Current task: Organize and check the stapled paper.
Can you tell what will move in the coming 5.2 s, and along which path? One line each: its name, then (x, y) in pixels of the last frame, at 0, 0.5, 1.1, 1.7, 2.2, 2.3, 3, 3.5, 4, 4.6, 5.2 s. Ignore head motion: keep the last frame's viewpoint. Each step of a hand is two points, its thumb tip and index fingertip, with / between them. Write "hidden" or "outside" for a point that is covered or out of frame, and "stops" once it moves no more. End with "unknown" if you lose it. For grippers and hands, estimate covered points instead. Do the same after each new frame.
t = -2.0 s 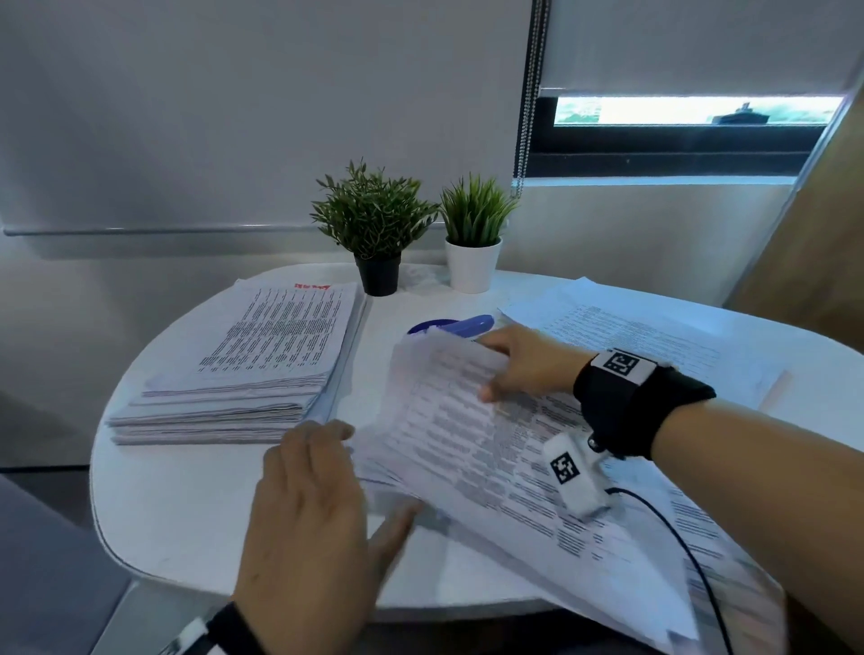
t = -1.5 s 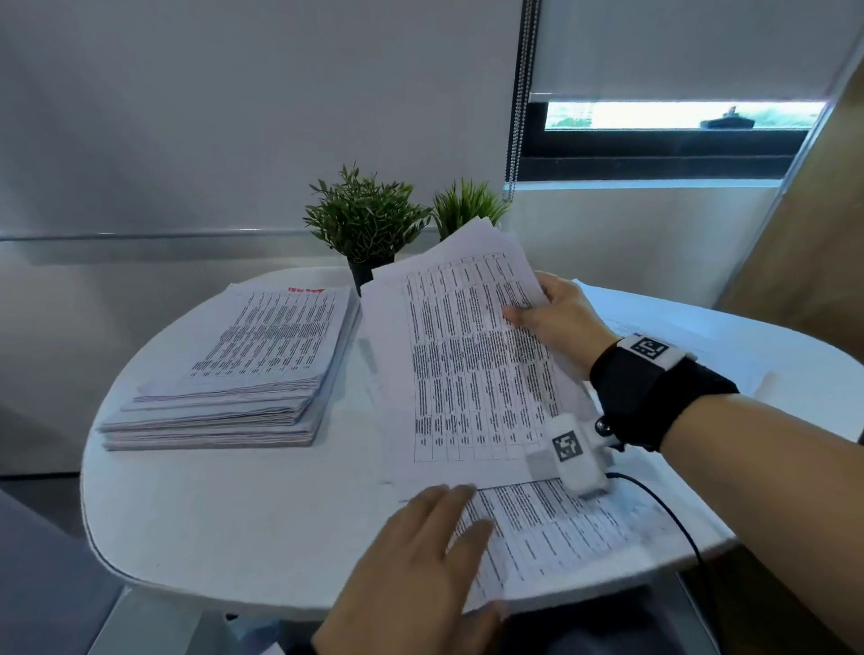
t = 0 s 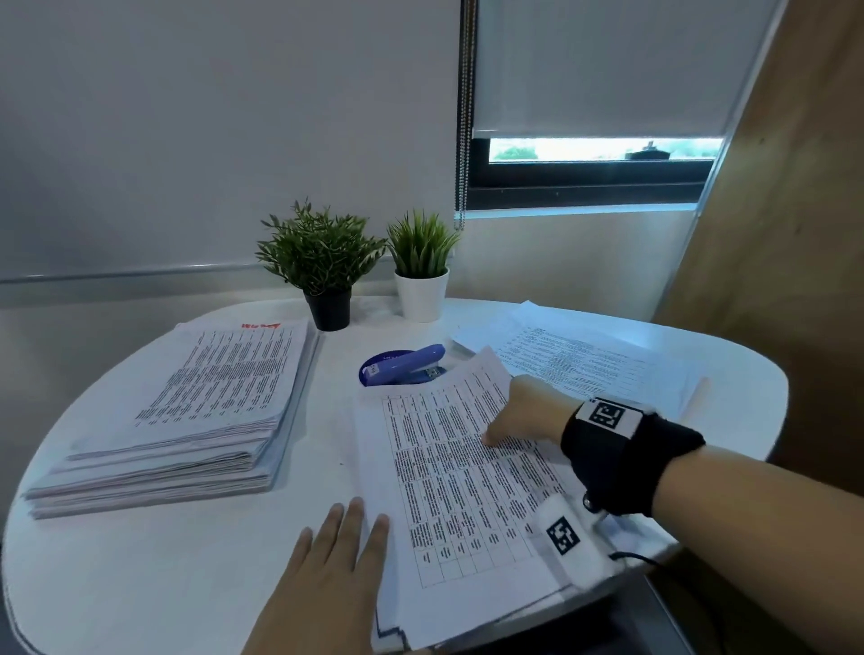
set of printed sheets: (466, 475) (431, 403) (408, 372) (408, 360) (415, 362) (415, 367) (392, 406) (389, 406) (327, 482) (247, 531) (274, 559)
blue stapler: (406, 366) hidden hidden hidden hidden hidden hidden hidden hidden (390, 372) (337, 241)
left hand: (414, 635)/(369, 563) (412, 516)/(338, 423) (349, 345)/(345, 346) (344, 345)/(331, 378) (277, 355)/(265, 348) (239, 369)/(244, 345) (289, 437)/(290, 391) (287, 391)/(166, 308) (254, 414)/(273, 423) (142, 513)/(160, 515) (161, 509)/(203, 511)
right hand: (479, 444)/(500, 420) (486, 362)/(487, 337) (457, 284)/(458, 272) (449, 280)/(499, 212) (518, 261)/(512, 239) (516, 277)/(518, 255) (484, 338)/(476, 339) (449, 336)/(445, 329) (311, 362)/(325, 370) (382, 391)/(400, 382) (317, 195)/(321, 198)

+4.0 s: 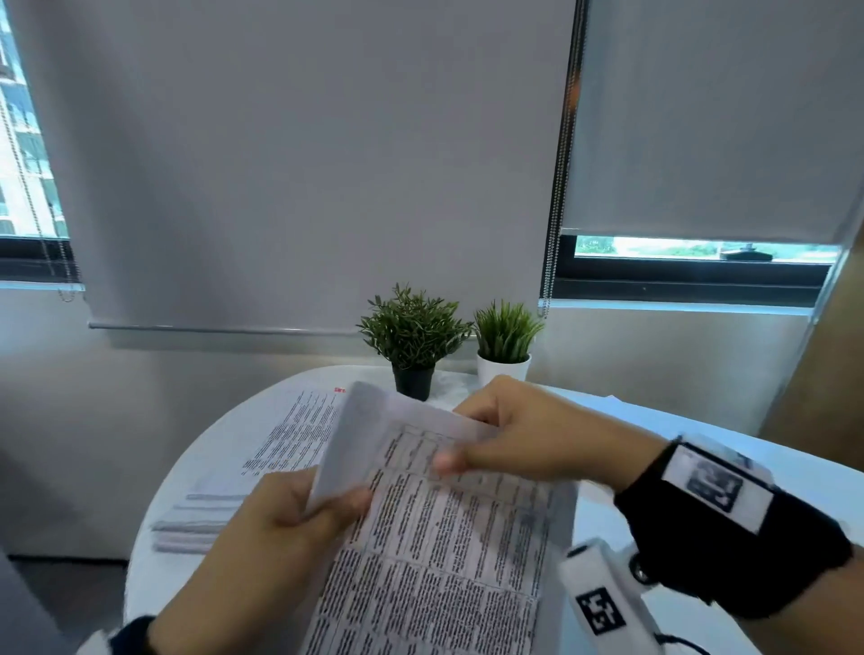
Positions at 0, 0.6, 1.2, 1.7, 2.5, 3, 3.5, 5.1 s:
set of printed sheets: (432, 581) (341, 613) (364, 651) outside (375, 622) (352, 562) hidden (318, 432)
blue stapler: hidden (463, 456) (449, 347) (332, 453) (370, 415) (491, 400) hidden hidden
left hand: (370, 496)/(389, 510) (256, 572)/(272, 579) (272, 571)/(305, 581) (307, 575)/(333, 586) (333, 630)/(349, 614) (218, 633)/(231, 652) unknown
right hand: (428, 456)/(436, 463) (461, 476)/(480, 470) (448, 306)/(451, 309) (341, 417)/(356, 413) (368, 359)/(356, 399) (514, 371)/(490, 363) unknown

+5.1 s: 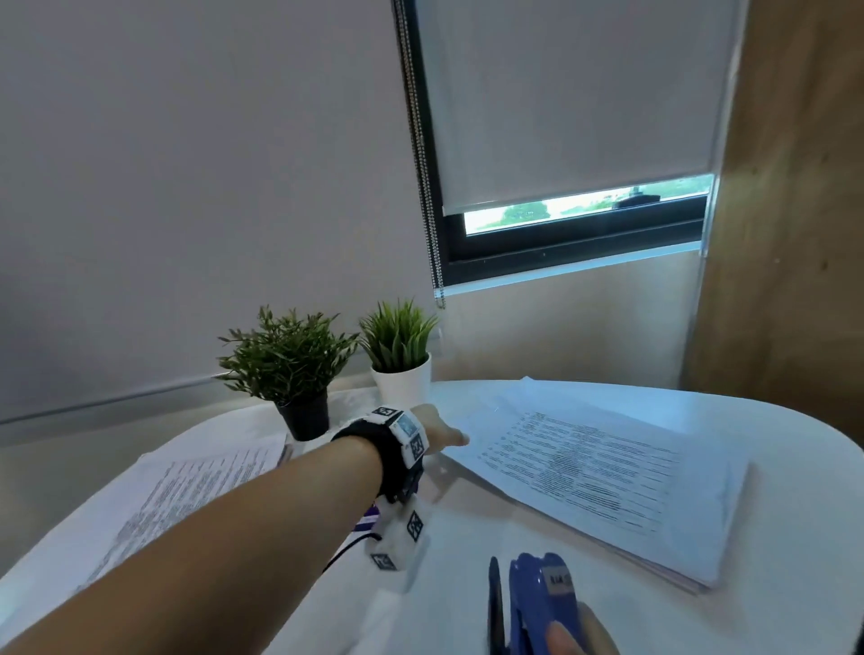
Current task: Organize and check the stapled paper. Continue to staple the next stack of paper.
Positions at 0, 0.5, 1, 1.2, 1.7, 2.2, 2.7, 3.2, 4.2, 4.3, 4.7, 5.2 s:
set of printed sheets: hidden hidden hidden (540, 520) outside outside stops
blue stapler: hidden hidden hidden (542, 632) outside outside outside outside outside outside outside outside

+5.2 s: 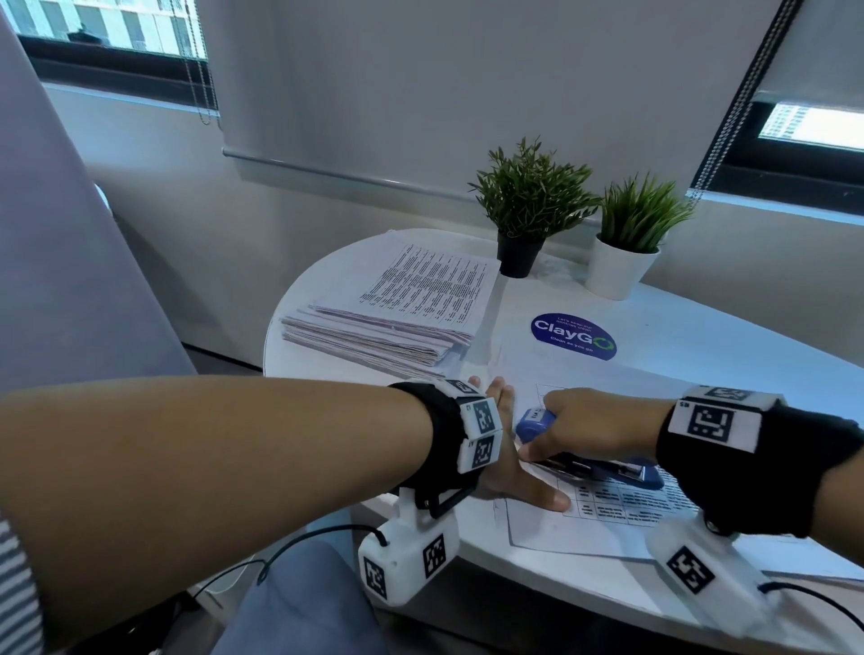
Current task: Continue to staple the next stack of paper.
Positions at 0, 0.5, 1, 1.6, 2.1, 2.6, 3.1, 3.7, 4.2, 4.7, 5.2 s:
blue stapler: (583, 459) (592, 456) (589, 449) (565, 390) (554, 390) hidden hidden hidden hidden (576, 386) (542, 376)
left hand: (556, 504)/(511, 381) (555, 503)/(510, 381) (558, 504)/(513, 380) (523, 411)/(524, 388) (492, 385)/(494, 380) unknown
right hand: (518, 449)/(552, 437) (520, 452)/(551, 462) (524, 446)/(548, 459) (517, 388)/(556, 393) (525, 376)/(550, 376) unknown

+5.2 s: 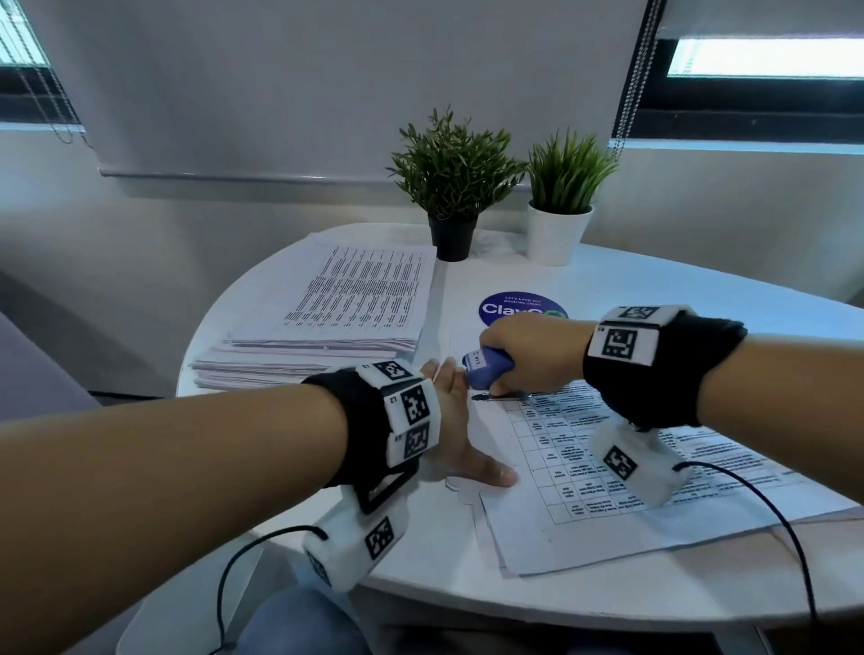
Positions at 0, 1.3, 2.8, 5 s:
blue stapler: (497, 369) (512, 383) (419, 359) hidden
left hand: (512, 475)/(460, 359) (511, 474)/(459, 355) (385, 384)/(381, 392) unknown
right hand: (486, 385)/(498, 370) (465, 390)/(495, 381) (416, 368)/(439, 351) unknown

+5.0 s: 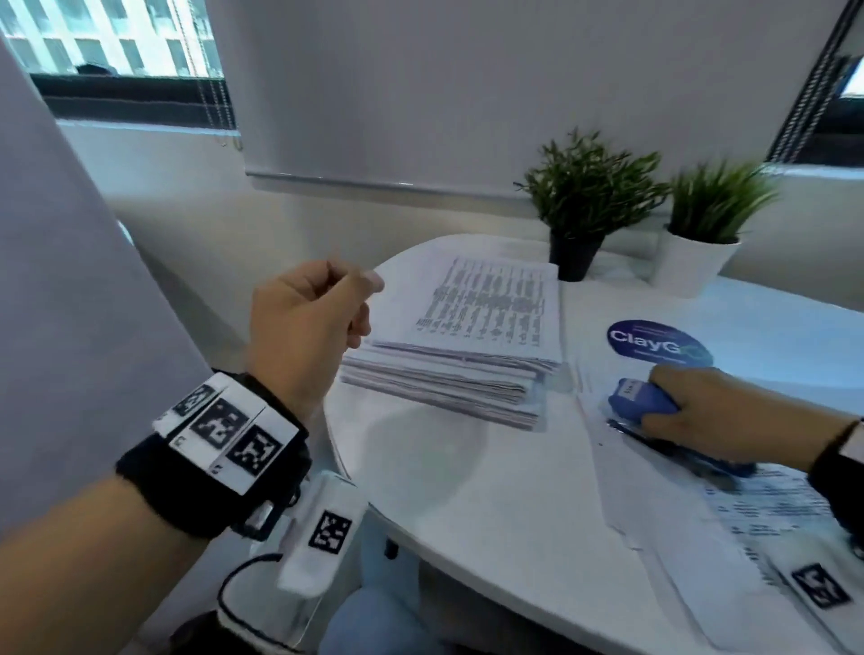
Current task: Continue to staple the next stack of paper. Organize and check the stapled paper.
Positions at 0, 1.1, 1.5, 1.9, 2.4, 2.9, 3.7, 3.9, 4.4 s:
set of printed sheets: (749, 506) (836, 488) (804, 495) (808, 514) (863, 494) outside outside outside outside

